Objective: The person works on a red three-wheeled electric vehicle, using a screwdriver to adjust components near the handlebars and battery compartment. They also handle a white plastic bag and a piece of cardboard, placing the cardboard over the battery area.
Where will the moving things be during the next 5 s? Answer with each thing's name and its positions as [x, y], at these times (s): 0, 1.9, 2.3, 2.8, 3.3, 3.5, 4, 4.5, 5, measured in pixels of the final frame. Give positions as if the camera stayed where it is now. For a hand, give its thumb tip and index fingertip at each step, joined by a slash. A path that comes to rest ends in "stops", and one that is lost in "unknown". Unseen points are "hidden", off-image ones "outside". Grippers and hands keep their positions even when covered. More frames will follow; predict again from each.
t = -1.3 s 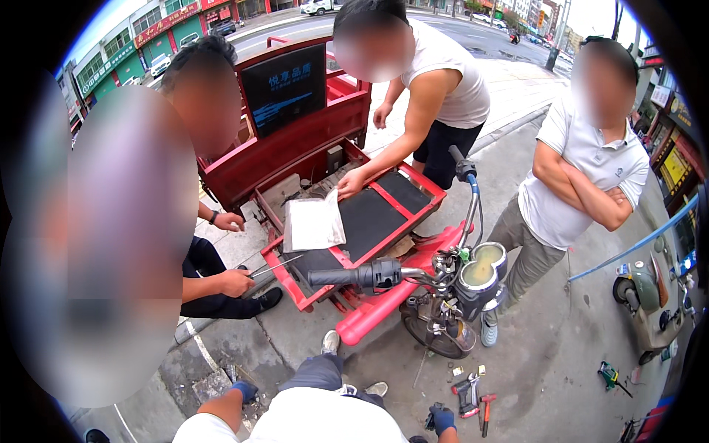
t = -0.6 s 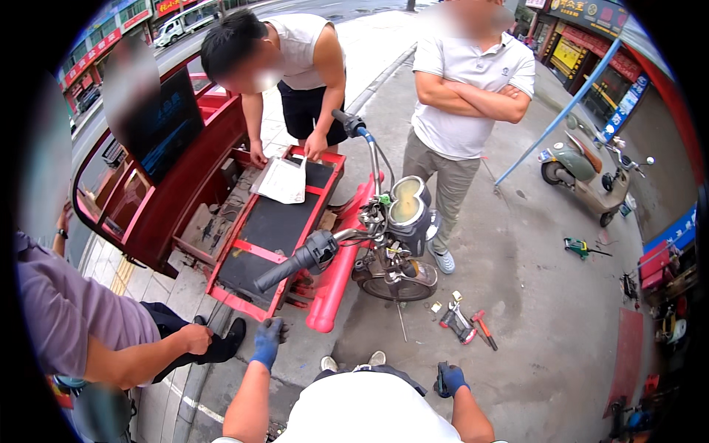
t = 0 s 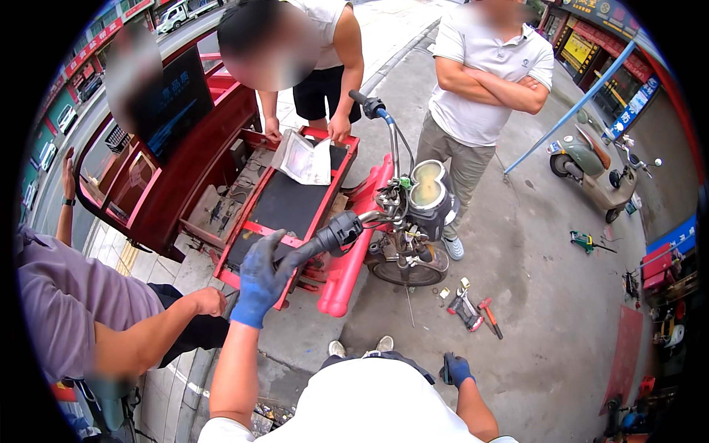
teal-handled cutting pliers: [448, 369] [434, 273] [422, 266] [423, 269] [416, 252] [424, 254] [422, 252] [429, 255] [433, 259]
left hand: [293, 257]/[279, 237] [393, 254]/[399, 241] [410, 239]/[408, 241] [407, 253]/[399, 254] [405, 246]/[395, 244] [405, 242]/[396, 236] [403, 240]/[403, 236] [406, 239]/[411, 239] [407, 236]/[410, 233]
right hand: [446, 354]/[444, 363] [435, 254]/[434, 255] [417, 247]/[414, 245] [413, 258]/[407, 250] [414, 256]/[415, 237] [421, 255]/[420, 234] [420, 259]/[413, 238] [418, 236]/[418, 228] [425, 237]/[423, 237]

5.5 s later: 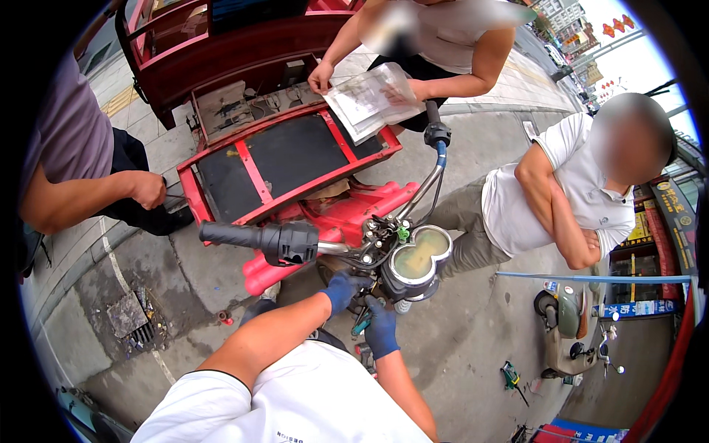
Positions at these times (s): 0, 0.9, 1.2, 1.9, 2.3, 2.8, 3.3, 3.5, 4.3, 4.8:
teal-handled cutting pliers: [362, 320] [371, 320] [369, 313] [373, 319] [365, 313] [353, 308] [341, 302] hidden hidden hidden
left hand: [372, 280]/[371, 280] [380, 292]/[373, 287] [379, 292]/[376, 288] [358, 294]/[362, 284] [348, 280]/[356, 273] [377, 284]/[378, 269] [369, 232]/[362, 222] [368, 214]/[361, 212] [370, 213]/[362, 214] [368, 213]/[371, 218]
right hand: [371, 300]/[372, 292] [385, 293]/[388, 288] [383, 285]/[389, 280] [386, 296]/[394, 289] [367, 286]/[375, 275] [365, 277]/[360, 273] [348, 277]/[351, 267] [350, 271]/[349, 263] [365, 251]/[376, 238] [366, 244]/[381, 239]

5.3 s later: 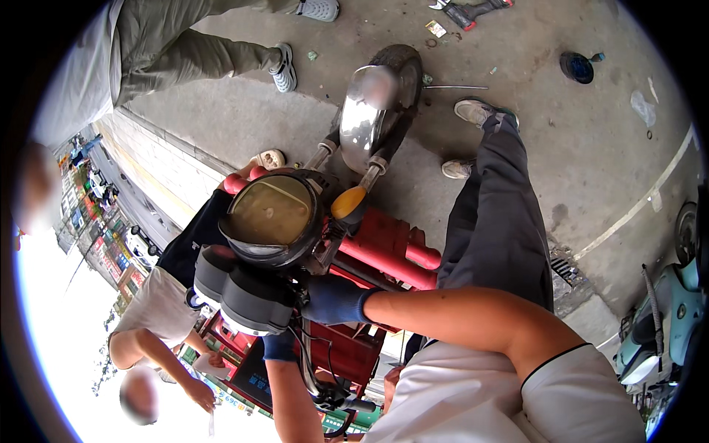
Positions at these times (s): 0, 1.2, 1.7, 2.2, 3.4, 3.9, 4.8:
teal-handled cutting pliers: hidden hidden hidden hidden [302, 353] [307, 322] [358, 221]
black cable with plug: hidden hidden hidden hidden hidden [316, 296] [365, 342]
left hand: [278, 301]/[282, 298] [279, 297]/[281, 292] [280, 305]/[277, 295] [278, 301]/[285, 294] [281, 378]/[281, 368] [319, 294]/[311, 286] [361, 342]/[355, 339]
right hand: [298, 306]/[283, 274] [309, 313]/[293, 283] [305, 308]/[294, 290] [316, 299]/[303, 279] [305, 360]/[288, 348] [282, 334]/[286, 326] [360, 235]/[348, 220]

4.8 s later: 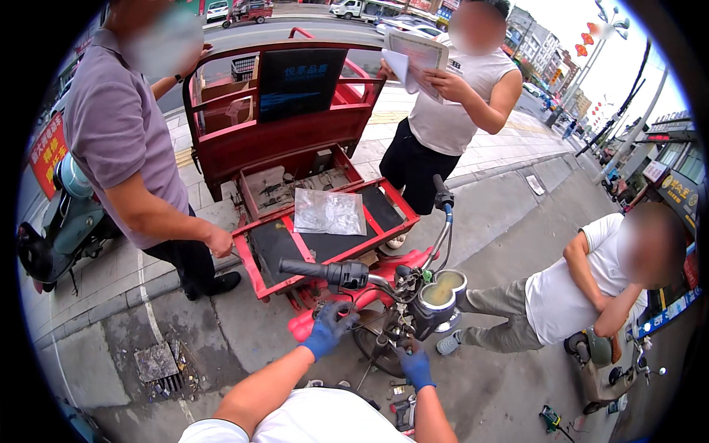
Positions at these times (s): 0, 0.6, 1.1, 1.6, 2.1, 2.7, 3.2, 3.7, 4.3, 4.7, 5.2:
teal-handled cutting pliers: [405, 352] [404, 402] [402, 384] [400, 364] [413, 356] hidden hidden hidden hidden hidden hidden
black cable with plug: [348, 313] [260, 344] [171, 407] [207, 440] hidden hidden hidden hidden hidden hidden hidden
left hand: [356, 317]/[351, 306] [249, 352]/[250, 362] [177, 415]/[187, 425] outside [205, 395]/[205, 396] [351, 316]/[350, 303] [393, 310]/[390, 317] [398, 299]/[393, 317] [406, 300]/[407, 325] [409, 308]/[412, 317] [415, 318]/[413, 317]
right hand: [399, 349]/[404, 344] [395, 388]/[396, 386] [403, 379]/[405, 377] [391, 373]/[396, 371] [404, 357]/[412, 355] [393, 325]/[398, 325] [403, 327]/[407, 328] [403, 331]/[413, 331] [397, 341]/[401, 338] [425, 323]/[432, 313] [413, 302]/[415, 292]

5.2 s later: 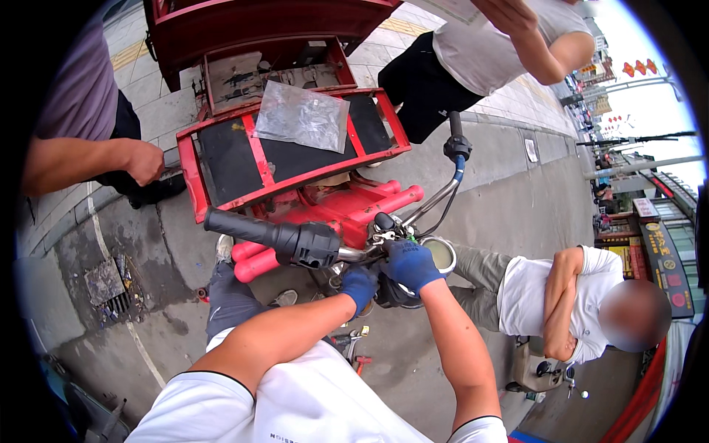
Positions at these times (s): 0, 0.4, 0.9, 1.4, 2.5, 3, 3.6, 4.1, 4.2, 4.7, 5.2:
teal-handled cutting pliers: hidden hidden hidden [376, 319] outside [284, 436] [328, 429] [344, 422] [347, 421] [364, 412] hidden
left hand: [380, 275]/[378, 270] [382, 279]/[385, 272] [382, 289]/[385, 277] [368, 273]/[377, 264] [367, 272]/[363, 269] [358, 257]/[362, 252] [311, 231]/[312, 221] [336, 253]/[335, 247] [345, 265]/[340, 253] [345, 269]/[342, 264] [360, 270]/[357, 257]
right hand: [384, 263]/[389, 249] [383, 265]/[381, 255] [387, 264]/[389, 252] [371, 320]/[377, 312] [301, 433]/[303, 434] [300, 423]/[300, 423] [340, 418]/[339, 417] [327, 423]/[327, 423] [336, 419]/[337, 419] [371, 398]/[372, 397] [365, 411]/[368, 410]

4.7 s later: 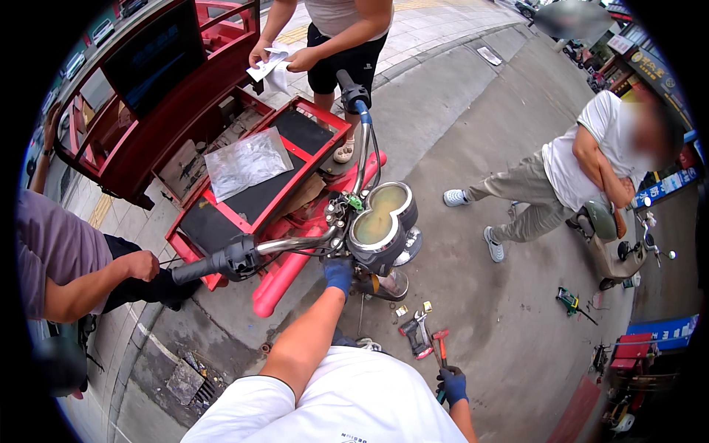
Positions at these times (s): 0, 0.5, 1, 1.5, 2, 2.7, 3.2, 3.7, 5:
teal-handled cutting pliers: [441, 389] hidden hidden hidden [432, 399] [379, 441] outside [407, 436] [472, 361]
left hand: [350, 262]/[347, 260] [356, 256]/[349, 246] [360, 252]/[354, 245] [355, 265]/[350, 258] [342, 268]/[342, 264] [322, 247]/[322, 242] [291, 331]/[287, 332] [305, 344]/[301, 344] [426, 341]/[415, 334]
right hand: [442, 371]/[444, 370] [441, 387]/[446, 384] [442, 372]/[446, 369] [436, 392]/[440, 390] [434, 376]/[440, 374] [388, 426]/[396, 426] [388, 440]/[393, 439] [411, 425]/[417, 421] [477, 344]/[480, 338]

